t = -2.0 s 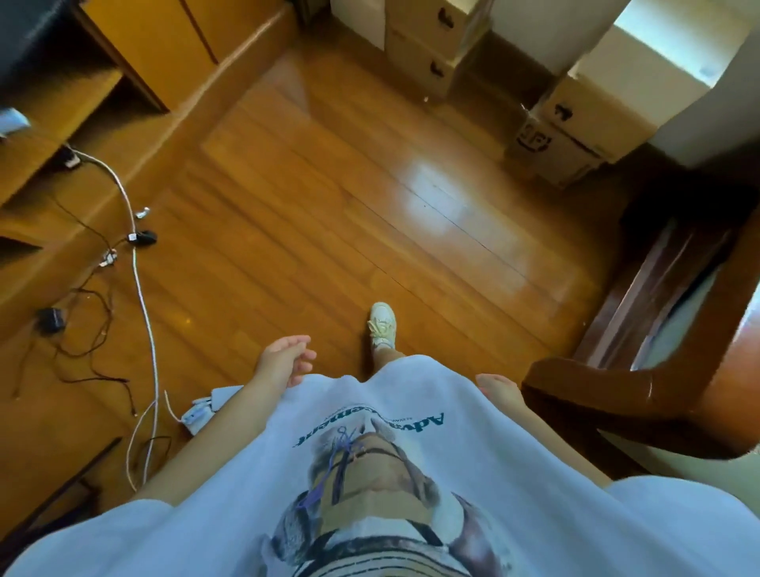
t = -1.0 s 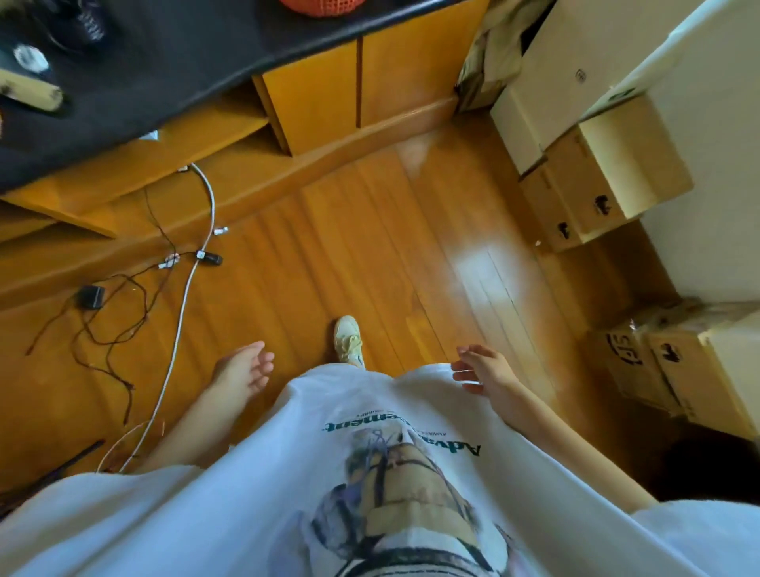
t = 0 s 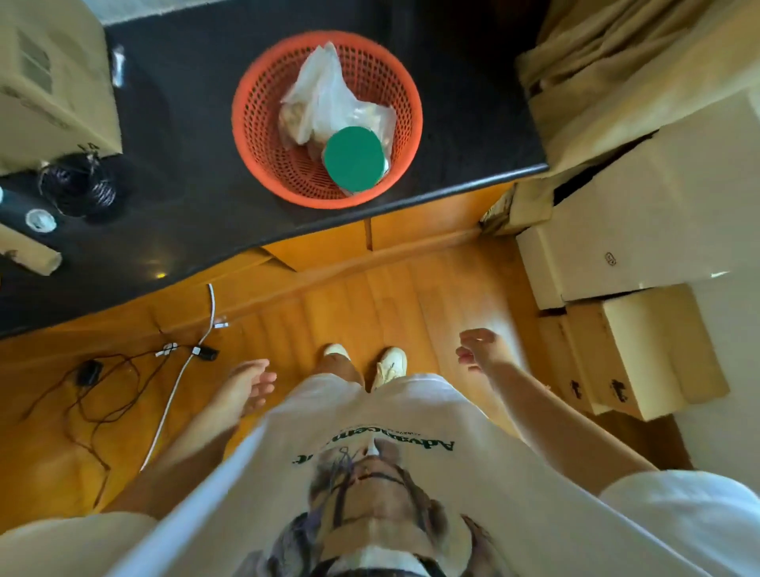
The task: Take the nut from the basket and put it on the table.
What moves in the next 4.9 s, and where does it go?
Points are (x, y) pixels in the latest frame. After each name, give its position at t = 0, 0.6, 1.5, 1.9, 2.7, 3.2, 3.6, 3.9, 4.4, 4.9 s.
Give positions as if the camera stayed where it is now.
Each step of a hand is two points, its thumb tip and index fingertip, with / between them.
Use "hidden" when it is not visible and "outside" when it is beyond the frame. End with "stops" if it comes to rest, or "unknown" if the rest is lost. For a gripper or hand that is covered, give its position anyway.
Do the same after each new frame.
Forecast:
clear nut jar with green lid: (349, 157) (349, 157) (318, 170) (322, 175) (384, 115) (404, 115) (461, 226) (476, 463) outside outside
clear zip bag of nuts: (316, 90) (316, 90) (317, 82) (305, 36) (281, 68) (297, 74) (336, 124) (420, 290) outside outside
left hand: (262, 365)/(269, 360) (247, 229)/(253, 226) (301, 103)/(296, 100) (279, 32)/(290, 37) (286, 48)/(301, 61) (289, 75)/(317, 78) (327, 152)/(351, 139) (397, 301)/(431, 312) outside outside
right hand: (464, 343)/(456, 339) (414, 211)/(415, 204) (349, 187)/(323, 126) (346, 184)/(331, 137) (366, 134)/(393, 111) (375, 117)/(410, 115) (433, 219)/(471, 221) (450, 455)/(489, 462) outside outside

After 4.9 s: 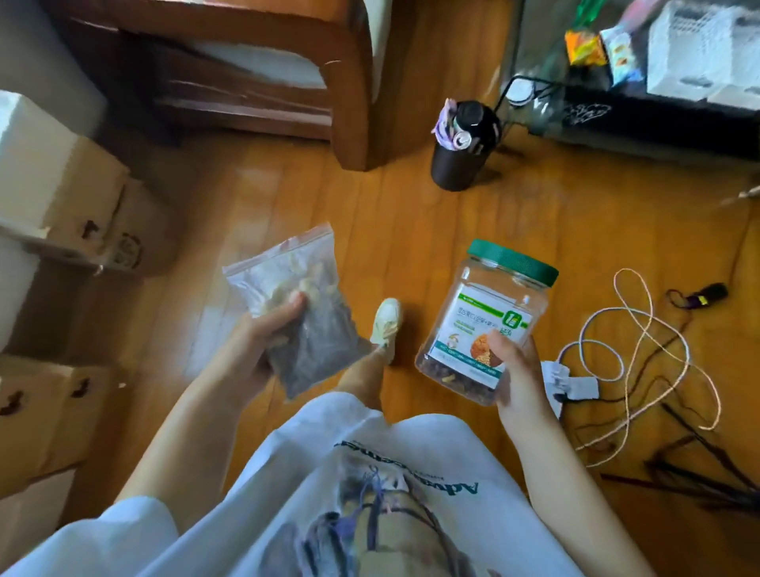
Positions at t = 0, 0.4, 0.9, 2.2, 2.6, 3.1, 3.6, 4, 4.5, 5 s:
clear nut jar with green lid: (486, 324) (602, 164) outside outside outside outside outside outside stops
clear zip bag of nuts: (299, 312) (449, 150) (611, 90) outside outside (661, 9) (644, 24) outside stops
left hand: (305, 302)/(326, 298) (481, 111)/(490, 115) (671, 42)/(675, 50) outside outside outside outside/(649, 3) outside outside (672, 143)/(654, 151)
right hand: (483, 337)/(488, 301) (593, 181)/(602, 162) outside outside outside outside (721, 7)/outside outside outside (687, 31)/(671, 36)

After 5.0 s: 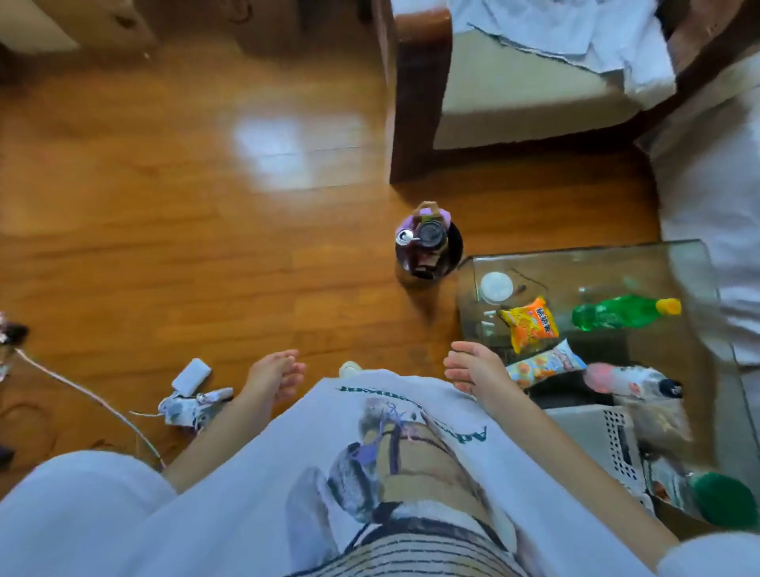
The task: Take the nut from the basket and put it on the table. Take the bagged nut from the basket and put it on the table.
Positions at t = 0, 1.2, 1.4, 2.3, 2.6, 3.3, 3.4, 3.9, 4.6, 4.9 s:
left hand: (291, 360)/(299, 355) (18, 292)/(22, 286) (7, 300)/(0, 292) outside outside outside outside outside outside outside
right hand: (448, 355)/(450, 344) (98, 131)/(96, 132) (30, 113)/(28, 115) outside outside outside outside outside outside outside

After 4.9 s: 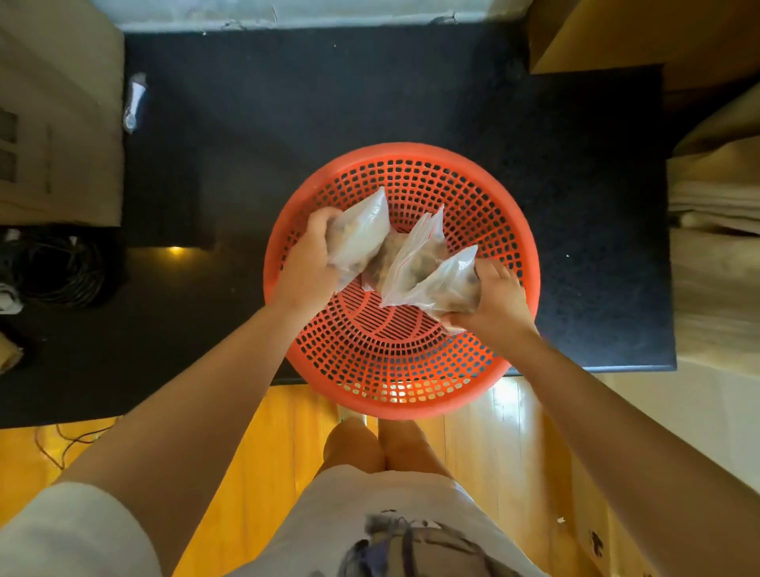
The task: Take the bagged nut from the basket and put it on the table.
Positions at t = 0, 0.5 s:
clear zip bag of nuts: (356, 237) (354, 276)
clear zip bag of nuts: (445, 288) (591, 410)
left hand: (349, 252)/(345, 211) (345, 336)/(341, 265)
right hand: (438, 318)/(464, 277) (523, 438)/(568, 382)

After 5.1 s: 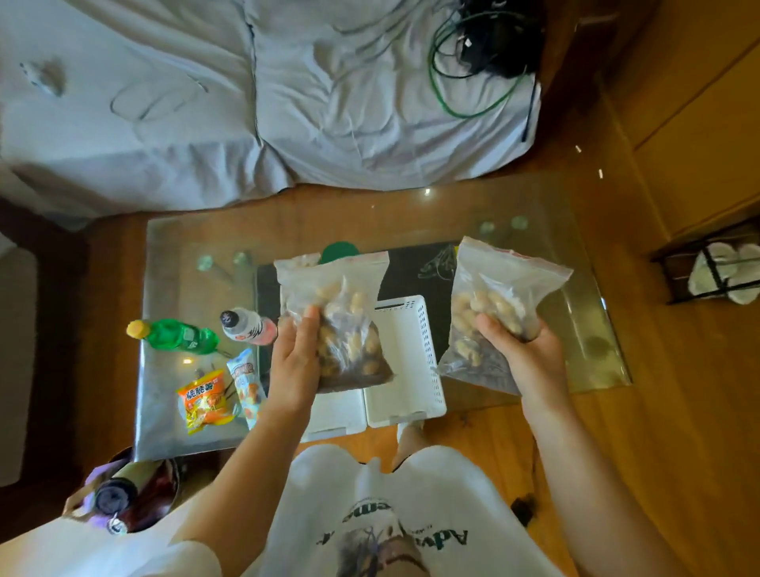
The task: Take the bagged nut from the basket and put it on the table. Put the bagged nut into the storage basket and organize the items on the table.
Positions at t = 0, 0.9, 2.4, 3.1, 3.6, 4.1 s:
clear zip bag of nuts: (338, 321) (396, 268) (390, 272) (390, 272) hidden hidden
clear zip bag of nuts: (496, 314) (448, 266) (442, 268) (442, 268) hidden hidden
left hand: (311, 307)/(329, 310) (388, 255)/(385, 261) (322, 370)/(332, 368) outside outside outside
right hand: (482, 320)/(491, 309) (433, 266)/(445, 266) (413, 333)/(410, 329) (277, 548)/(277, 534) outside outside

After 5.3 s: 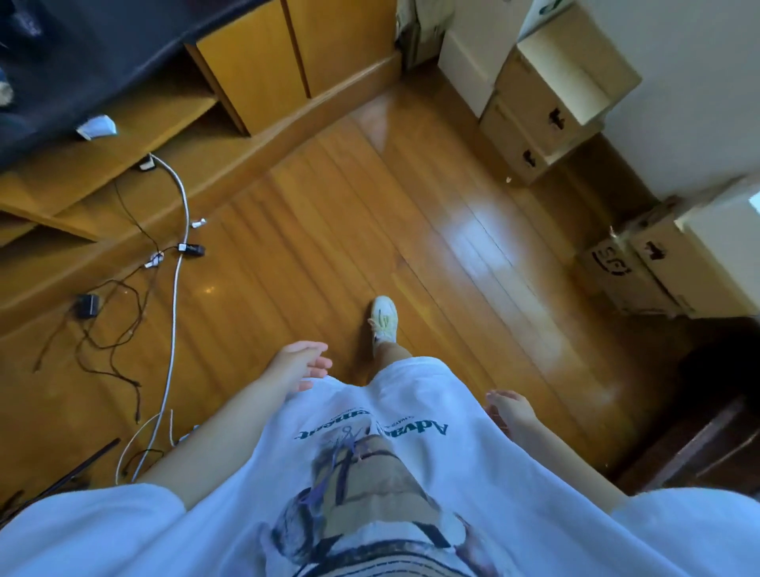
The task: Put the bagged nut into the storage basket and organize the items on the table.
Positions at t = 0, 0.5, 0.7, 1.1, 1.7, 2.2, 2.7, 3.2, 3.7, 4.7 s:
clear zip bag of nuts: hidden hidden outside outside outside outside outside outside outside (278, 42)
left hand: (321, 344)/(329, 344) (247, 273)/(256, 282) unknown
right hand: (488, 400)/(484, 398) (388, 203)/(380, 201) (362, 156)/(356, 155) (371, 88)/(369, 91) outside outside outside outside outside outside/(289, 37)

